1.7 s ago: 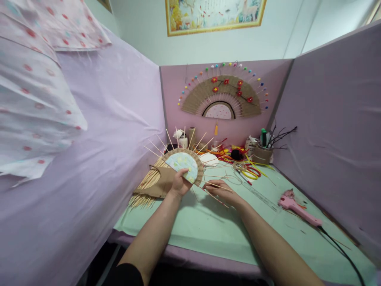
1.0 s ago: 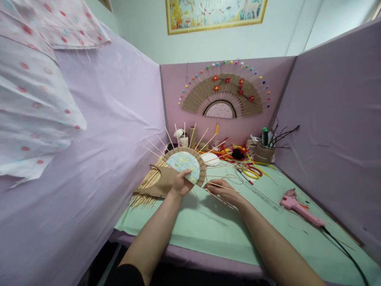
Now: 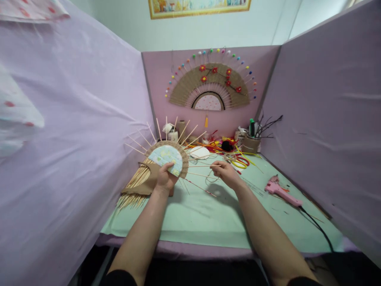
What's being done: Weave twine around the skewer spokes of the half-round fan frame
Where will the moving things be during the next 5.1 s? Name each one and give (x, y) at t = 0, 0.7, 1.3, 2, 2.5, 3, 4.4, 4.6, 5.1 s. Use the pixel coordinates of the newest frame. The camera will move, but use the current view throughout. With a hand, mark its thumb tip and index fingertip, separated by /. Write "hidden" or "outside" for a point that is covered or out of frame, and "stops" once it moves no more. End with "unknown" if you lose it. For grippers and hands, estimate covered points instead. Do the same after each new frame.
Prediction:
half-round fan frame with skewer spokes: (168, 156) (170, 155) (171, 156) (170, 156) (174, 156) (180, 172) (180, 196) (180, 196) (178, 193)
length of jute twine: (213, 173) (211, 174) (211, 178) (216, 171) (222, 166) hidden (230, 167) (229, 167) (224, 170)
left hand: (175, 163)/(172, 152) (174, 163)/(171, 151) (176, 164)/(175, 154) (179, 165)/(177, 153) (180, 164)/(180, 156) (177, 174)/(183, 169) (174, 199)/(183, 191) (174, 199)/(183, 191) (172, 193)/(181, 188)
right hand: (211, 166)/(212, 168) (200, 180)/(199, 184) (204, 173)/(205, 176) (218, 159)/(219, 162) (232, 153)/(233, 157) unknown

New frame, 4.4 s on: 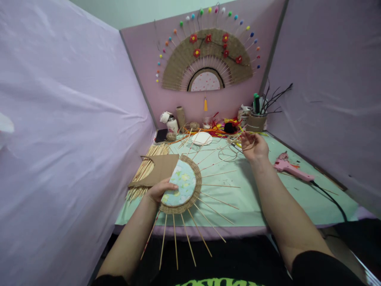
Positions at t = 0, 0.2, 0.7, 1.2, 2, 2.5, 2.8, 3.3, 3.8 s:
half-round fan frame with skewer spokes: (184, 184) (184, 184) (182, 182) (182, 181) (185, 189) (171, 185) (175, 186) (182, 190) (192, 180)
length of jute twine: (233, 149) (232, 150) (227, 153) (219, 153) (221, 157) (227, 156) (241, 150) (218, 159) (225, 158)
left hand: (178, 188)/(187, 179) (178, 188)/(186, 180) (175, 183)/(185, 176) (174, 181)/(184, 177) (179, 171)/(187, 171) (166, 165)/(168, 160) unknown
right hand: (254, 133)/(254, 134) (247, 135)/(248, 136) (228, 144)/(233, 141) (207, 150)/(201, 148) (199, 163)/(196, 166) (205, 160)/(203, 163) (260, 132)/(255, 133) (219, 162)/(210, 153) (197, 171)/(193, 166)

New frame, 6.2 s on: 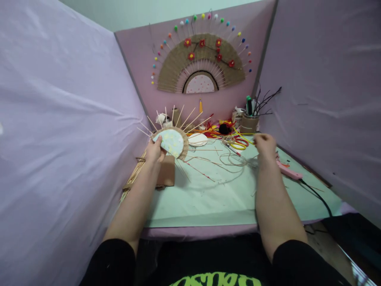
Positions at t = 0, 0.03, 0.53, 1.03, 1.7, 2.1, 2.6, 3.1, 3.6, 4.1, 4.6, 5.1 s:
half-round fan frame with skewer spokes: (171, 141) (173, 139) (173, 131) (173, 124) (167, 135) (170, 150) (165, 185) (173, 195) (175, 192) (180, 195) (181, 200) (181, 200)
length of jute twine: (233, 161) (232, 160) (227, 158) (225, 155) (230, 152) (232, 152) (236, 158) (231, 154) (212, 153) (209, 159) (213, 156) (214, 155)
left hand: (163, 134)/(160, 133) (164, 132)/(161, 131) (164, 124)/(160, 125) (161, 121)/(158, 123) (156, 128)/(151, 129) (163, 141)/(161, 140) (175, 170)/(178, 165) (184, 180)/(190, 171) (184, 175)/(189, 165) (188, 179)/(193, 170) (191, 185)/(197, 177) (191, 185)/(197, 176)
right hand: (256, 133)/(255, 135) (248, 135)/(248, 135) (214, 149)/(214, 154) (218, 158)/(220, 161) (242, 138)/(245, 139) (251, 137)/(255, 139) (263, 137)/(264, 140) (240, 136)/(240, 139) (211, 144)/(207, 145) (203, 157)/(206, 158) (209, 153)/(209, 155) (210, 154)/(211, 156)

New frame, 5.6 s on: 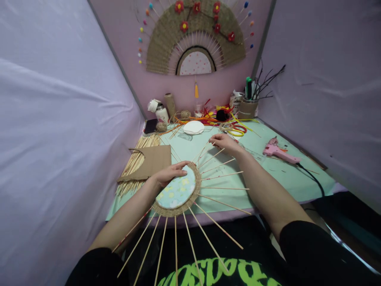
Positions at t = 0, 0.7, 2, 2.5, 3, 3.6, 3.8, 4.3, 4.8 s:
half-round fan frame with skewer spokes: (179, 190) (179, 184) (180, 180) (186, 179) (186, 180) (183, 178) stops
length of jute twine: (213, 143) (213, 142) (215, 142) (223, 144) stops
left hand: (188, 174)/(193, 165) (187, 168)/(191, 160) (184, 162)/(185, 157) (189, 161)/(193, 153) (190, 164)/(194, 157) (187, 162)/(188, 156) stops
right hand: (208, 140)/(210, 143) (210, 139)/(210, 142) (210, 144)/(206, 141) (197, 157)/(194, 155) (211, 139)/(209, 138) (218, 132)/(221, 128) (219, 132)/(223, 129) (221, 129)/(227, 127) (202, 153)/(200, 153)

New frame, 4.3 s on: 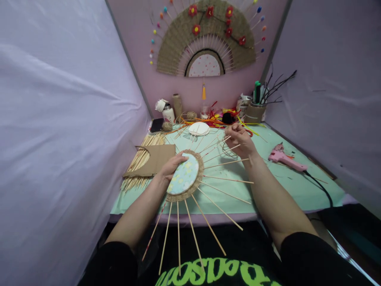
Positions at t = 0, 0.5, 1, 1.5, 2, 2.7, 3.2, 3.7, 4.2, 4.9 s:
half-round fan frame with skewer spokes: (186, 175) (186, 176) (187, 177) (189, 178) (188, 176) (185, 175) (187, 176) (190, 177) (174, 153) (182, 150)
left hand: (190, 159)/(190, 154) (190, 160)/(191, 154) (190, 161)/(192, 155) (192, 161)/(195, 155) (188, 160)/(189, 153) (185, 159)/(192, 151) (186, 159)/(194, 157) (189, 159)/(195, 158) (159, 145)/(165, 140) (180, 151)/(181, 143)
right hand: (228, 131)/(234, 130) (208, 154)/(205, 154) (204, 158)/(204, 155) (208, 155)/(210, 154) (209, 147)/(215, 148) (208, 149)/(206, 147) (197, 154)/(198, 154) (197, 154)/(200, 155) (203, 168)/(191, 156) (201, 161)/(193, 157)

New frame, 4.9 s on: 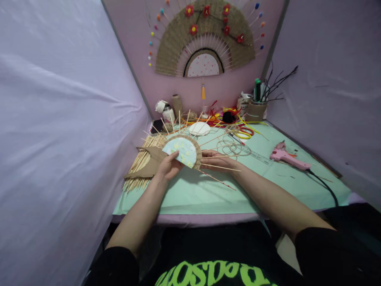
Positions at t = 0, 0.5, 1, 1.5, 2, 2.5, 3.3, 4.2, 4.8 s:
half-round fan frame with skewer spokes: (182, 150) (170, 147) (174, 149) (178, 154) (186, 174) (189, 175) (201, 174) stops
length of jute twine: (231, 146) (232, 145) (227, 146) (228, 146) (226, 148) (230, 147) (236, 147) (240, 149) (243, 150)
left hand: (180, 151)/(181, 144) (170, 148)/(170, 140) (173, 149)/(174, 144) (177, 152)/(178, 148) (182, 173)/(183, 169) (191, 179)/(186, 171) (201, 186)/(202, 183) (203, 189)/(196, 191) (204, 188)/(198, 190)
right hand: (200, 161)/(192, 157) (210, 152)/(208, 150) (222, 138)/(220, 136) (239, 126)/(238, 130) (221, 149)/(226, 143) (233, 149)/(230, 148) (246, 132)/(247, 132) (259, 146)/(257, 142) (254, 142)/(252, 133)

